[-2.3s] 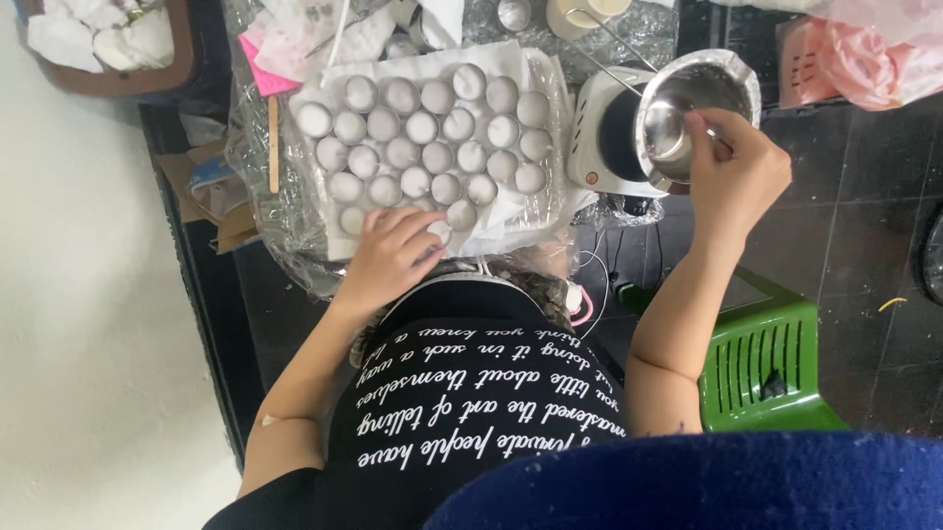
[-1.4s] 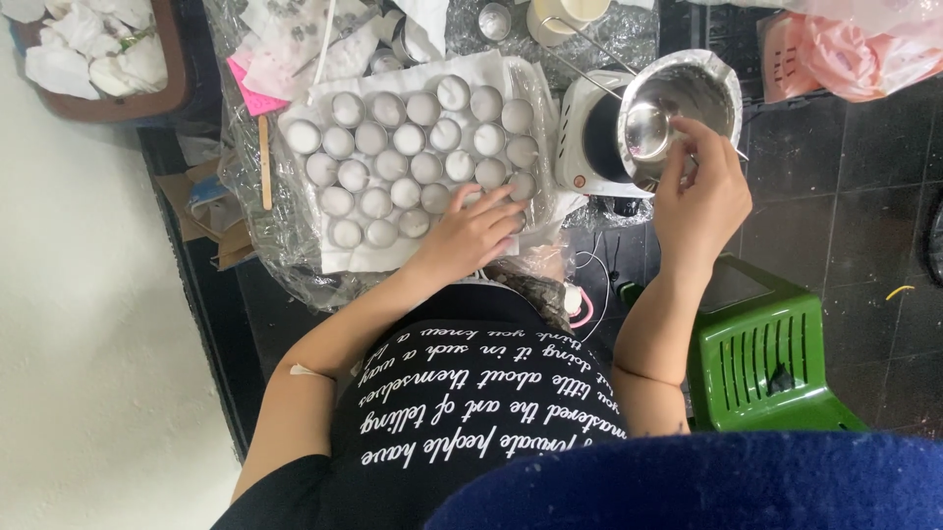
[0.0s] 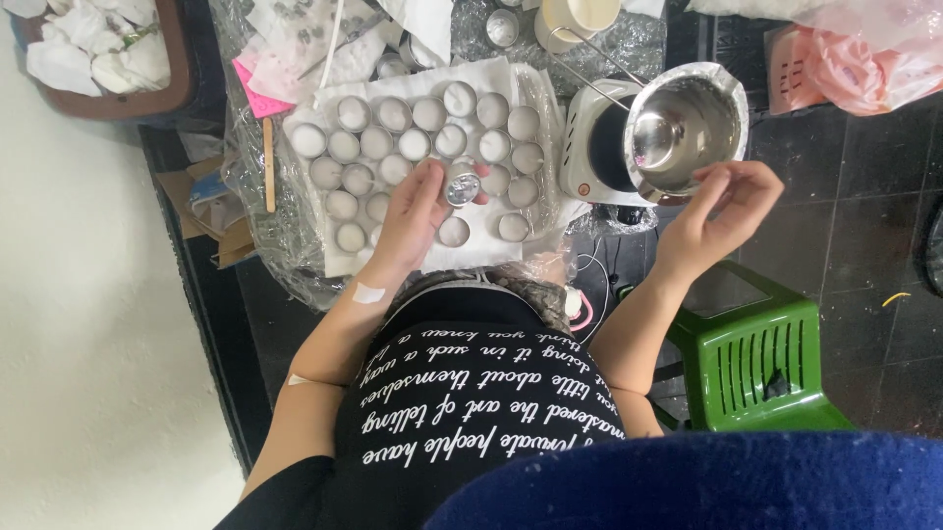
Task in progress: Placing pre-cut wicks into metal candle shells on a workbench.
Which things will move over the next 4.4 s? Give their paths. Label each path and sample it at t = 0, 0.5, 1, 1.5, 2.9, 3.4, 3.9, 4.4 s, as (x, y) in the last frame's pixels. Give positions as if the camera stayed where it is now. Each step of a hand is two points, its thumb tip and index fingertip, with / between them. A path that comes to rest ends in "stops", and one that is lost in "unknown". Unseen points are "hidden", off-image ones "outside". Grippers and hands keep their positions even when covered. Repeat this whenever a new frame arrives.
metal tealight shell: (461, 185) (482, 195) (501, 204) (558, 182) (635, 159) (635, 156) (637, 164) (639, 168)
left hand: (433, 168)/(462, 174) (455, 181)/(472, 182) (480, 203)/(481, 198) (544, 183)/(567, 182) (638, 175)/(652, 154) (634, 173)/(651, 150) (638, 181)/(652, 158) (640, 186)/(655, 163)
right hand: (729, 171)/(734, 169) (518, 220)/(525, 200) (602, 182)/(605, 182) (683, 159)/(693, 165) (655, 177)/(659, 169) (653, 179)/(659, 173) (666, 175)/(672, 174) (666, 168)/(671, 169)

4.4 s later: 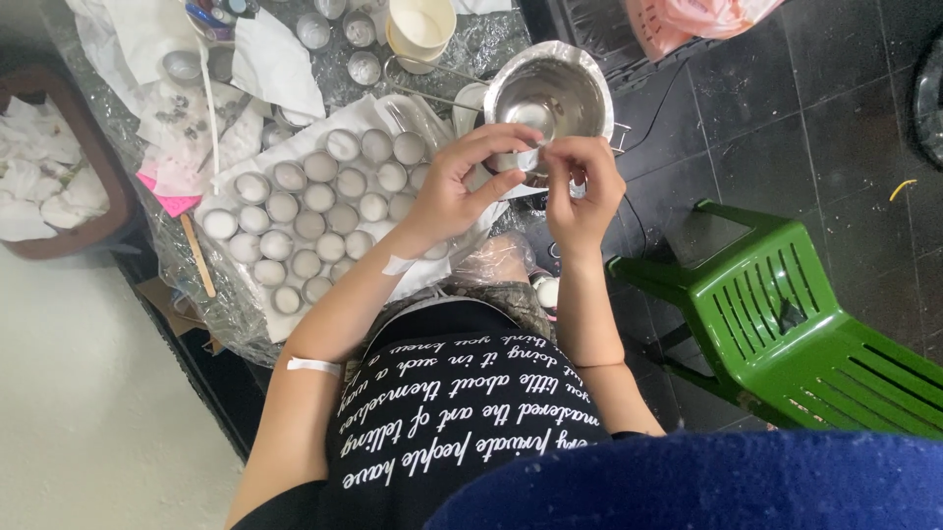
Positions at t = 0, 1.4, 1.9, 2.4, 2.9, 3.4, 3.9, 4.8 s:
metal tealight shell: (519, 159) (413, 237) (397, 239) stops
metal tealight shell: hidden (421, 204) (421, 204) (421, 204) (418, 208) (415, 212) (411, 217) (412, 228)
left hand: (522, 176)/(527, 150) (429, 255)/(415, 235) (400, 252)/(391, 245) (394, 251)/(386, 244) (368, 239)/(364, 233) (390, 238)/(379, 218) (400, 240)/(390, 197) (406, 248)/(398, 208)
right hand: (553, 149)/(554, 150) (572, 126)/(575, 111) (435, 222)/(436, 213) (412, 217)/(410, 205) (414, 202)/(407, 193) (416, 203)/(408, 192) (412, 201)/(418, 189) (414, 225)/(412, 218)

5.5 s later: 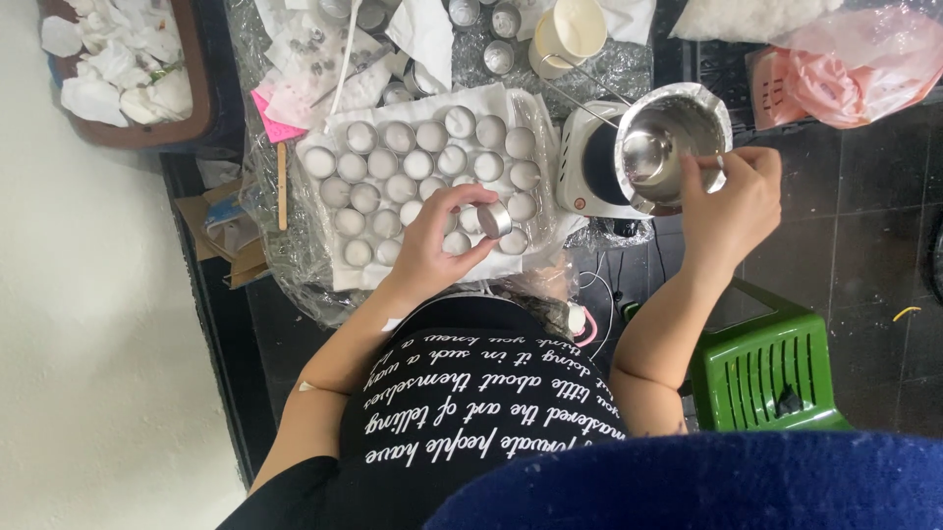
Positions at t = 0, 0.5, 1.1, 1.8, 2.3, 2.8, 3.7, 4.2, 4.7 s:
metal tealight shell: (494, 218) (466, 197) (496, 196) stops
metal tealight shell: (488, 166) (488, 166) (488, 166) (488, 166) (488, 166) (485, 163) (519, 183) (509, 197) (506, 199)
left hand: (496, 241)/(480, 186) (476, 218)/(467, 175) (491, 214)/(487, 196) (489, 216)/(485, 208) (470, 189)/(481, 180) (477, 177)/(475, 171) (508, 200)/(516, 183) (481, 184)/(502, 186) (475, 180)/(501, 178)
right hand: (690, 161)/(703, 161) (702, 153)/(705, 160) (661, 155)/(667, 151) (686, 156)/(692, 145) (670, 159)/(670, 149) (646, 165)/(647, 157) (536, 214)/(543, 209) (662, 166)/(677, 148) (656, 152)/(663, 143)

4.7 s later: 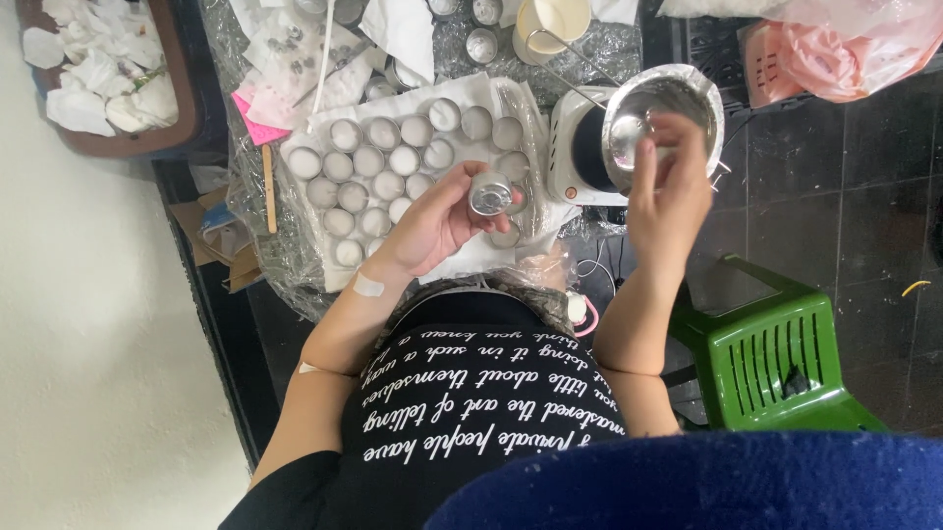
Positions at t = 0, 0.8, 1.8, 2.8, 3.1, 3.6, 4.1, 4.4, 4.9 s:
metal tealight shell: (491, 194) (450, 162) (456, 161) (456, 161) (456, 161) (456, 161) (456, 161) (456, 161) hidden
metal tealight shell: (443, 113) (443, 113) (443, 113) (443, 113) (443, 113) (443, 113) (432, 90) (459, 122) (482, 160)
left hand: (461, 175)/(487, 173) (460, 175)/(454, 145) (436, 260)/(429, 250) (493, 251)/(481, 237) (497, 244)/(486, 229) (468, 195)/(472, 183) (439, 110)/(446, 74) (467, 146)/(466, 105) (491, 194)/(495, 132)
right hand: (645, 139)/(652, 129) (605, 175)/(606, 167) (497, 235)/(504, 231) (493, 226)/(501, 224) (540, 216)/(547, 204) (696, 141)/(691, 121) (611, 152)/(615, 137) (525, 172)/(523, 159) (507, 179)/(515, 168)

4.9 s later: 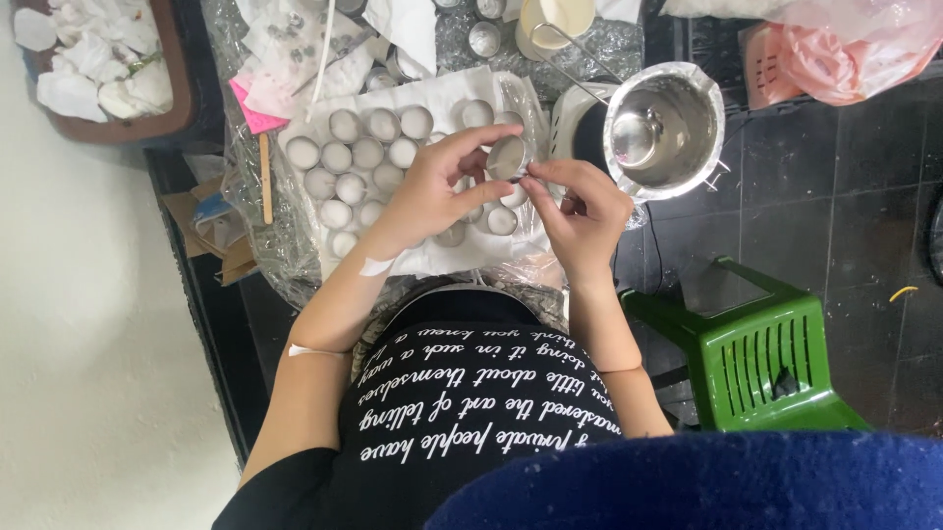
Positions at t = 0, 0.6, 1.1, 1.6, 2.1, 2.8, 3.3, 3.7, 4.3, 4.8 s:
metal tealight shell: (507, 158) (585, 141) (623, 136) (626, 138) (627, 140) (633, 146) (635, 163) (632, 158) (631, 158) (604, 164)
left hand: (512, 192)/(518, 130) (579, 173)/(587, 116) (610, 169)/(622, 108) (617, 167)/(622, 113) (615, 165)/(622, 115) (621, 177)/(636, 120) (626, 202)/(645, 139) (618, 191)/(644, 131) (599, 177)/(647, 135) (583, 197)/(621, 141)
right hand: (527, 178)/(537, 166) (592, 166)/(606, 165) (675, 157)/(682, 140) (630, 157)/(648, 149) (628, 161)/(642, 157) (661, 164)/(674, 150) (638, 175)/(655, 169) (684, 152)/(693, 152) (636, 168)/(643, 161) (692, 154)/(691, 132)

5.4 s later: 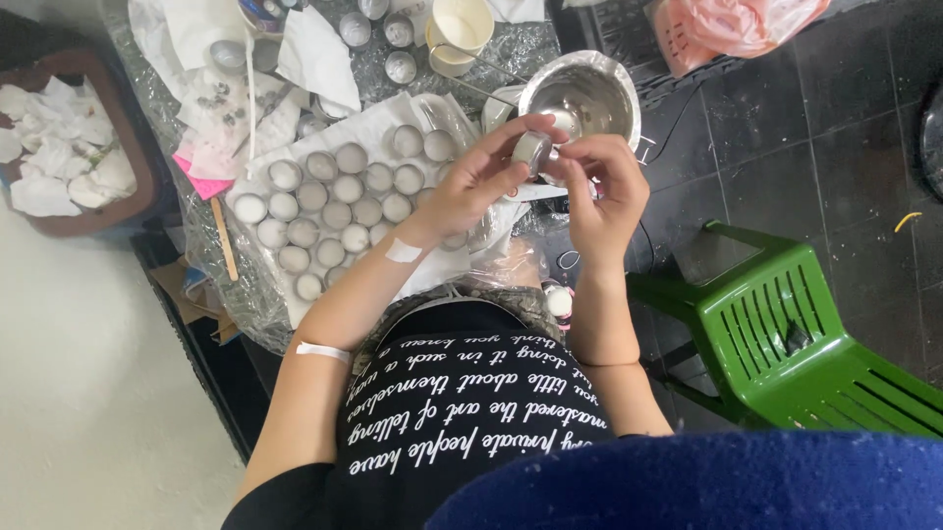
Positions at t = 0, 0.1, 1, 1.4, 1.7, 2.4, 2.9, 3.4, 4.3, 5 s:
metal tealight shell: (532, 150) (540, 152) (469, 147) (373, 130) stops
left hand: (529, 173)/(551, 121) (540, 174)/(560, 121) (484, 162)/(486, 129) (394, 136)/(389, 119) (398, 142)/(393, 108) (343, 257)/(339, 241) (373, 294)/(354, 267) (362, 289)/(337, 267) (345, 275)/(340, 251) (321, 247)/(308, 224)
right hand: (563, 158)/(570, 151) (564, 154)/(569, 147) (598, 119)/(611, 129) (605, 119)/(596, 111) (601, 113)/(602, 108) (601, 105)/(595, 87) (522, 151)/(538, 157) (389, 272)/(386, 262) (395, 268)/(387, 259) (403, 257)/(397, 247)

